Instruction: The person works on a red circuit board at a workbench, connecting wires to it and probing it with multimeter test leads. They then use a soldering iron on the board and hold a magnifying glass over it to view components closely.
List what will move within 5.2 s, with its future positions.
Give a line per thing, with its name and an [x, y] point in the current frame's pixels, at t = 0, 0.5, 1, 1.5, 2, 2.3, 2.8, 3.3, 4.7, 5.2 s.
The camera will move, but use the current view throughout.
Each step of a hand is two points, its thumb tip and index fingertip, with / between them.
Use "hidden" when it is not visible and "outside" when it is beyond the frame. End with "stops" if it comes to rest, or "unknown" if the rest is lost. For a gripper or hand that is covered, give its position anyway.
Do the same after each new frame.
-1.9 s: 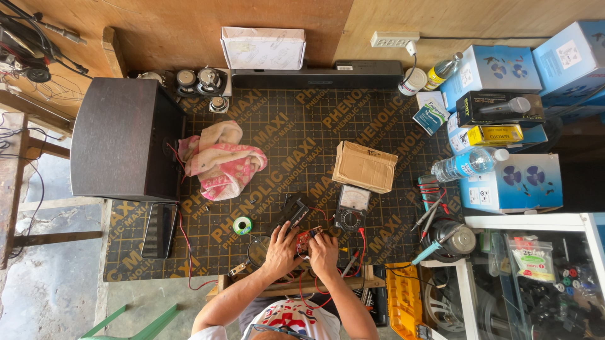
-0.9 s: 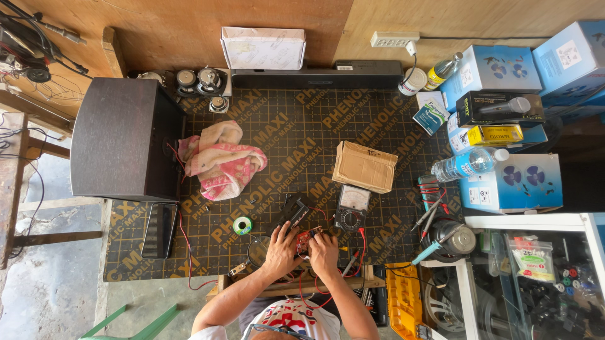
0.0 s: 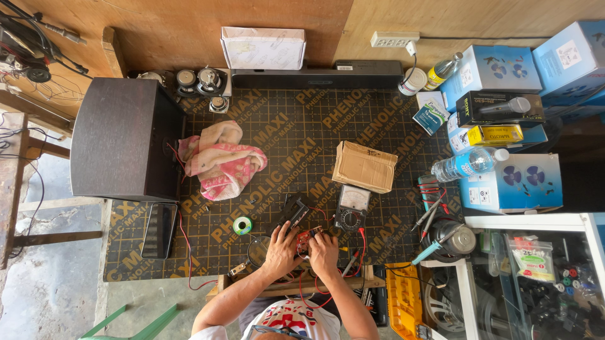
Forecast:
magnifying glass: [261, 251] [261, 251] [261, 251] [261, 252] [252, 254] [287, 269] [300, 273] [301, 274] [297, 272] [247, 252]
left hand: [303, 258]/[296, 233] [302, 257]/[297, 233] [297, 262]/[296, 236] [256, 271]/[237, 250] [244, 271]/[239, 266] [276, 284]/[270, 281] [291, 287]/[285, 283] [292, 286]/[286, 282] [288, 283]/[282, 280] [243, 270]/[237, 268]
right hand: [313, 245]/[312, 243] [312, 253]/[309, 245] [326, 244]/[324, 236] [331, 241]/[324, 225] [309, 266]/[315, 241] [310, 263]/[313, 241] [310, 262]/[312, 239] [311, 262]/[312, 240] [312, 261]/[312, 240] [319, 251]/[325, 235]

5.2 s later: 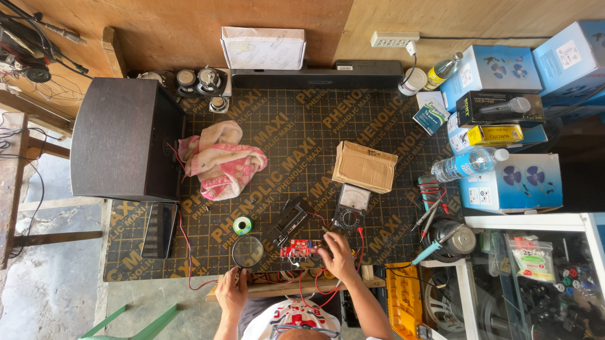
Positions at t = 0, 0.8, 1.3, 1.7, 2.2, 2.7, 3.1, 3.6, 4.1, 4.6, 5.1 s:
left hand: [243, 269]/[237, 267] [291, 269]/[293, 252] [295, 272]/[297, 255] stops
right hand: [320, 250]/[325, 235] [316, 252]/[313, 243] [311, 256]/[309, 248] [308, 257]/[307, 249] [308, 256]/[307, 248] stops

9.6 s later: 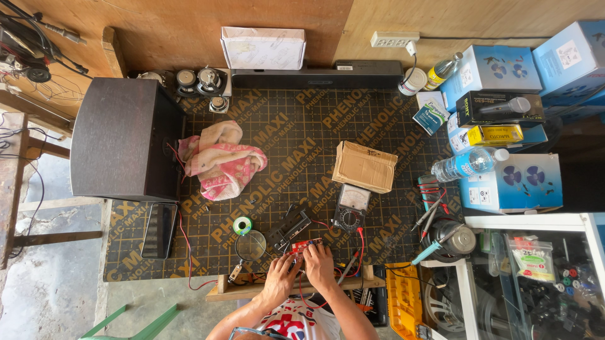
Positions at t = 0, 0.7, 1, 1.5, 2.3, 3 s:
magnifying glass: [251, 246] [251, 246] [251, 246] [251, 246] [248, 246] [310, 280]
left hand: [291, 275]/[299, 256] [296, 274]/[299, 257] [305, 273]/[302, 249] [301, 273]/[300, 257] [241, 263]/[231, 258] [296, 295]/[292, 288]
right hand: [306, 258]/[306, 252] [317, 251]/[316, 249] [332, 250]/[331, 247] [332, 247]/[331, 238] [311, 271]/[315, 249] [311, 274]/[312, 248]

